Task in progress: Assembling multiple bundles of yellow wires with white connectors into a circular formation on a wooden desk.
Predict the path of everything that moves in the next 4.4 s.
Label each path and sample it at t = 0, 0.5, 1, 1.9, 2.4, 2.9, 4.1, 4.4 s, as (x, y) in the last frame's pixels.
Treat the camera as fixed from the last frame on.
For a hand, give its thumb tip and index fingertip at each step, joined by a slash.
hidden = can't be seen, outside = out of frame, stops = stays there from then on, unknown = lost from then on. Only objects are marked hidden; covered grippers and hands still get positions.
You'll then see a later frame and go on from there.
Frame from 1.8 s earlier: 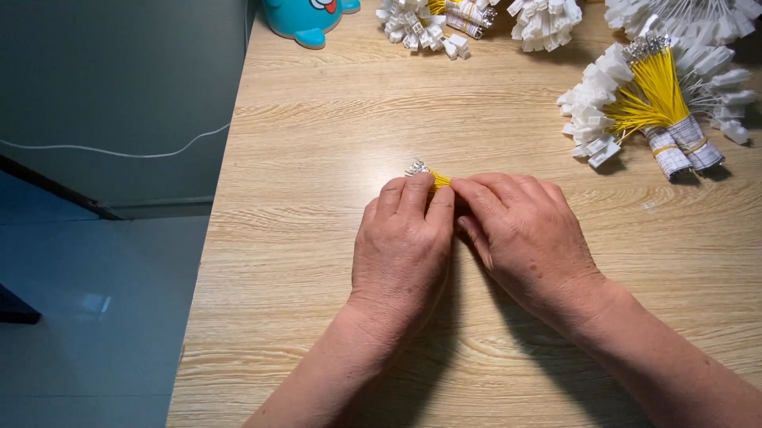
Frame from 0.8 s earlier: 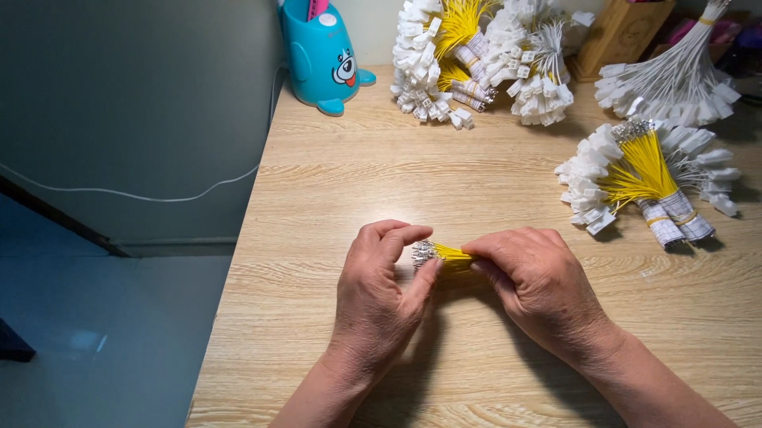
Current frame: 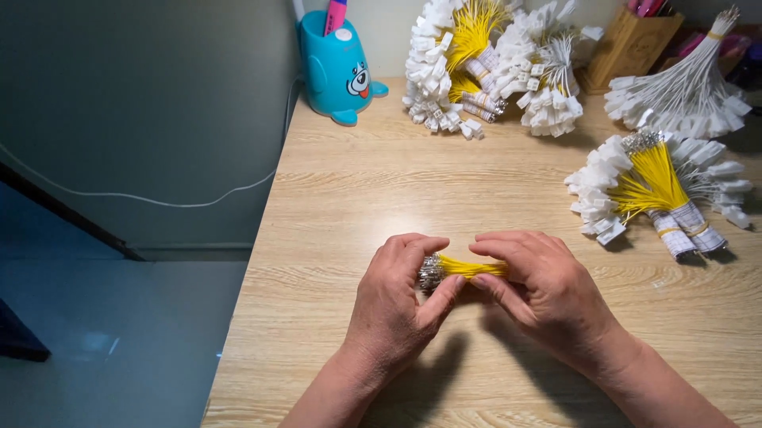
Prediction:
yellow wire bundle with metal tips: (474, 270) (465, 272) (476, 257) (488, 281) (485, 292) (474, 270) (704, 299) (712, 328)
bunch of yellow and white wires with white connectors: (655, 190) (655, 190) (655, 190) (655, 190) (655, 190) (655, 190) (654, 178) (577, 171)
left hand: (458, 277)/(445, 243) (455, 283)/(456, 263) (465, 269)/(430, 215) (462, 272)/(442, 240) (448, 266)/(439, 233) (454, 270)/(442, 234) (626, 300)/(653, 269) (517, 257)/(510, 230)
right hand: (476, 281)/(475, 247) (473, 285)/(460, 261) (487, 278)/(478, 257) (496, 261)/(479, 260) (485, 276)/(473, 267) (473, 288)/(485, 284) (686, 196)/(709, 177) (613, 186)/(631, 167)

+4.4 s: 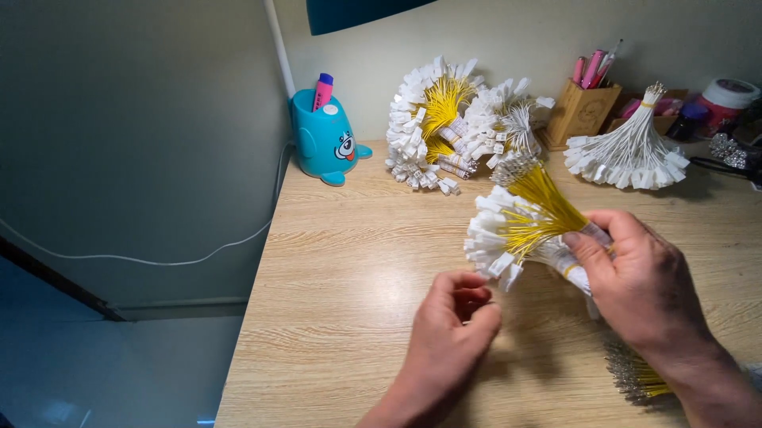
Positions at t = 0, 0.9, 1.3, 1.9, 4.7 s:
bunch of yellow and white wires with white connectors: (542, 226) (440, 321) (451, 309) (452, 311) (446, 330)
left hand: (494, 310)/(486, 284) (370, 285)/(375, 256) (412, 277)/(405, 263) (402, 266)/(374, 312) unknown
right hand: (572, 241)/(585, 222) (478, 326)/(447, 315) (467, 314)/(444, 287) (451, 295)/(447, 292) unknown

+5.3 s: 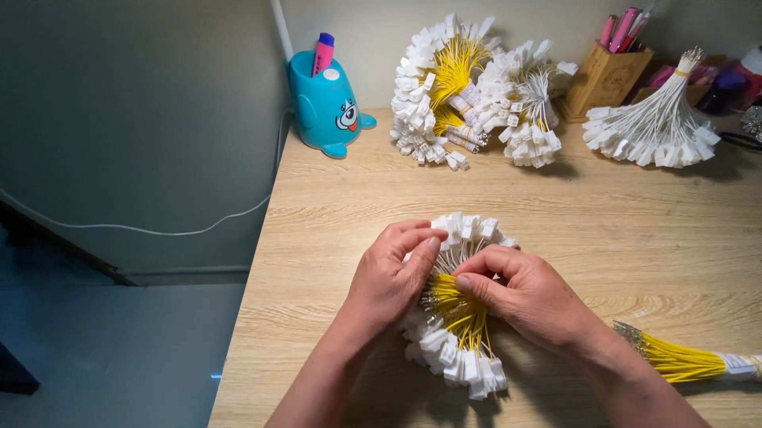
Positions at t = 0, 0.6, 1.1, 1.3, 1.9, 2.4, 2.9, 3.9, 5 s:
bunch of yellow and white wires with white connectors: (462, 304) (459, 305) (458, 290) (459, 292) (457, 292) (456, 291) (456, 287) stops
left hand: (434, 241)/(446, 234) (433, 321)/(416, 262) (423, 300)/(427, 250) (422, 299)/(416, 243) (427, 298)/(417, 279) (414, 294)/(419, 281) (424, 288)/(423, 276) (419, 283)/(419, 273) (433, 274)/(423, 272)
right hand: (459, 279)/(453, 281) (453, 308)/(443, 270) (458, 258)/(462, 241) (462, 264)/(459, 251) (441, 280)/(441, 276) (450, 276)/(456, 273) (459, 282)/(460, 285) (459, 275)/(459, 278) (460, 270)/(459, 269)

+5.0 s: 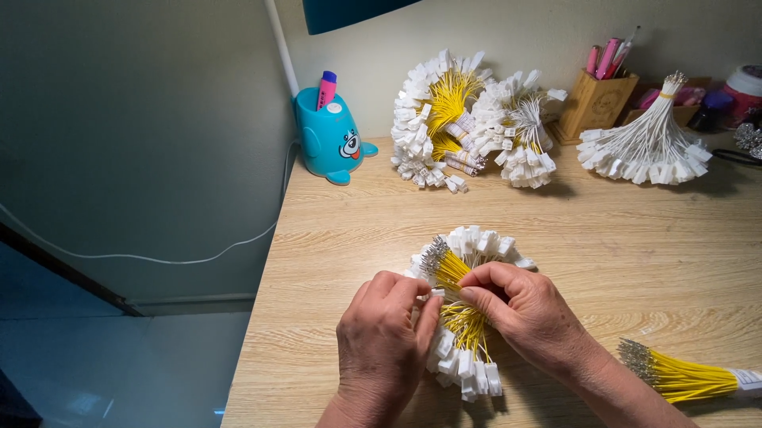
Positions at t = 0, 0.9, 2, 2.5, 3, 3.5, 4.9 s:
left hand: (436, 297)/(426, 295) (440, 299)/(442, 284) (431, 296)/(433, 290) (427, 300)/(428, 292) (427, 296)/(429, 287) (428, 298)/(430, 289) (437, 315)/(436, 305)

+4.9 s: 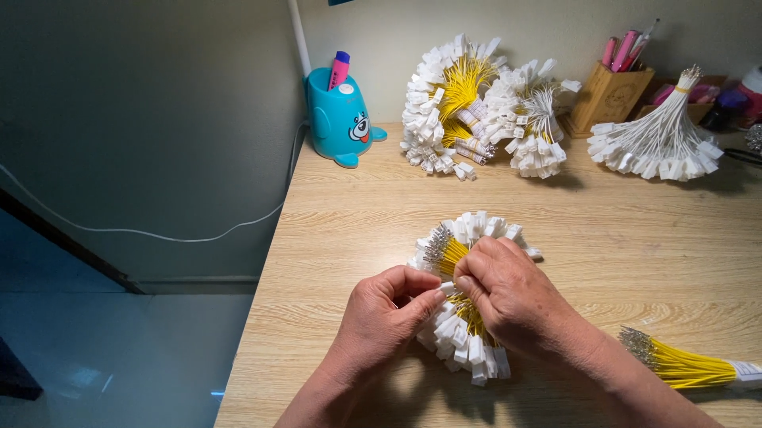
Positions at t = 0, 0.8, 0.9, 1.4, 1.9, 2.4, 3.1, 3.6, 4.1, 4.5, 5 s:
left hand: (441, 294)/(440, 285) (433, 308)/(429, 300) (434, 316)/(432, 309) (442, 344)/(439, 339) (426, 306)/(422, 303) (431, 311)/(417, 311) (427, 297)/(422, 288) (424, 289)/(425, 279) stops
right hand: (459, 278)/(466, 285) (450, 282)/(456, 284) (448, 288)/(454, 284) (459, 299)/(452, 255) (467, 298)/(467, 298) (471, 303)/(453, 312) (456, 286)/(462, 281) (466, 280)/(474, 273) (463, 275)/(476, 270) (467, 271)/(481, 270) (463, 268)/(459, 264)

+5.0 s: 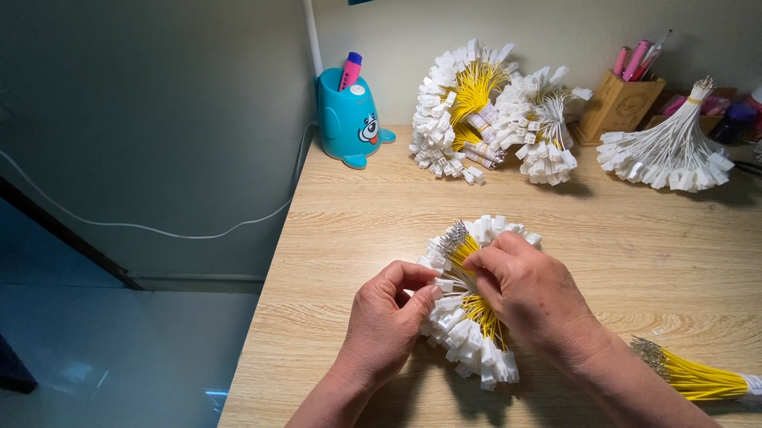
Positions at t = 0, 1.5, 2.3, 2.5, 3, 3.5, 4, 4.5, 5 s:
left hand: (437, 290)/(437, 285) (449, 273)/(453, 260) (443, 283)/(450, 267) (443, 285)/(449, 269) (441, 281)/(449, 271) (440, 283)/(445, 271) (440, 282)/(445, 271) (441, 274)/(442, 274) (440, 265)/(438, 284)
right hand: (474, 274)/(469, 270) (475, 276)/(474, 280) (480, 292)/(481, 294) (492, 292)/(491, 292) (502, 288)/(504, 291) (500, 287)/(505, 291) (484, 282)/(484, 282) (487, 289)/(490, 294) (495, 282)/(500, 289)

